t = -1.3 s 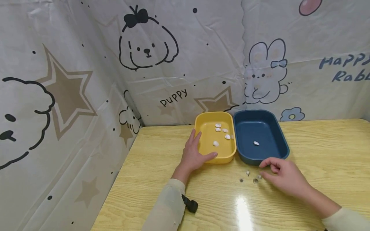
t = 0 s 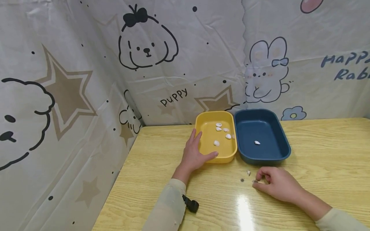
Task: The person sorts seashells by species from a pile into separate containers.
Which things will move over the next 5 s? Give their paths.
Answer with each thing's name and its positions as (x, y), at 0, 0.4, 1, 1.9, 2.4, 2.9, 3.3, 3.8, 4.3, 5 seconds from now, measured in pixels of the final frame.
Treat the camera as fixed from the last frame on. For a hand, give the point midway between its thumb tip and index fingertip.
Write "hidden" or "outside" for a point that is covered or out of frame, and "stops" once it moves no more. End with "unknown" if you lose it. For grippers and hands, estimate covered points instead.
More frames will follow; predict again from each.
small grey-white seashell: (256, 182) (255, 182) (255, 182) (256, 181) (255, 170) (250, 153) (247, 139) (245, 125) (244, 120) (245, 123)
right hand: (252, 181) (252, 181) (250, 180) (253, 180) (252, 169) (248, 154) (245, 140) (242, 126) (242, 120) (244, 123)

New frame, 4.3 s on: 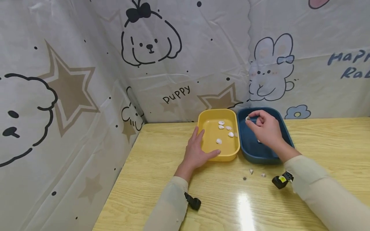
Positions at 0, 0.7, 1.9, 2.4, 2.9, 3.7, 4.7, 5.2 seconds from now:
small grey-white seashell: (247, 119) (248, 122) (244, 136) stops
right hand: (245, 119) (247, 121) (251, 133) (252, 149) (249, 165) (243, 179) stops

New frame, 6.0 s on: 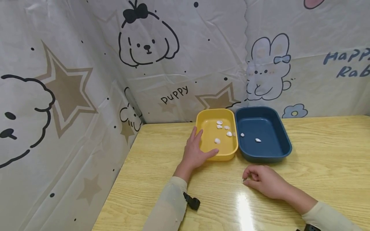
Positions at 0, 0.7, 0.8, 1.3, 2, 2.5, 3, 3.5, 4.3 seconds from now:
small brownish seashell: (244, 180) (243, 183) (242, 182) (243, 176) (240, 164) (241, 146) (243, 133) (244, 124) (246, 128)
right hand: (241, 179) (241, 179) (240, 179) (240, 175) (240, 163) (241, 146) (243, 134) (244, 124) (246, 123)

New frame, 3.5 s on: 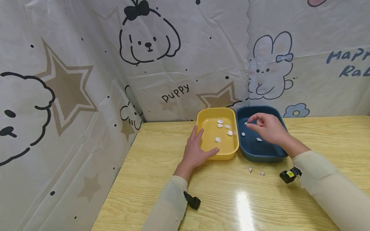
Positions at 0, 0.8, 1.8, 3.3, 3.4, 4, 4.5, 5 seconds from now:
small brownish seashell: (246, 123) (247, 128) (248, 138) stops
right hand: (246, 124) (247, 123) (248, 132) (259, 170) (259, 171) (259, 173) stops

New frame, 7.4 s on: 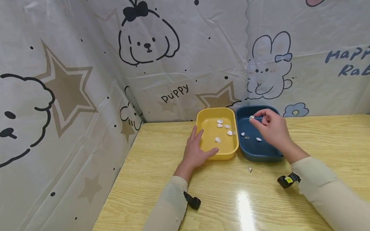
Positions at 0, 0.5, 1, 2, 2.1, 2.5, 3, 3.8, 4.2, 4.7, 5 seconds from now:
small whitish spiral seashell: (252, 117) (253, 120) (253, 125) (255, 135) stops
right hand: (250, 118) (251, 120) (252, 121) (248, 135) (248, 140) (246, 158) (245, 166) (247, 170) stops

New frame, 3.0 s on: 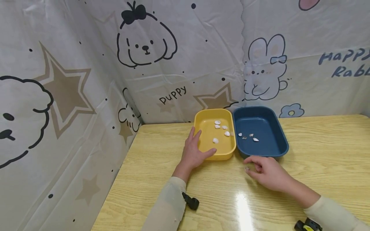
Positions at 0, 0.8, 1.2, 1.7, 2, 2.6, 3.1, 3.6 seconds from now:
small pointed cream seashell: (247, 169) (249, 171) (248, 173) (247, 174) (245, 172) (245, 151) (248, 132) (248, 122)
right hand: (242, 166) (245, 170) (245, 172) (245, 172) (243, 170) (244, 151) (247, 133) (247, 123)

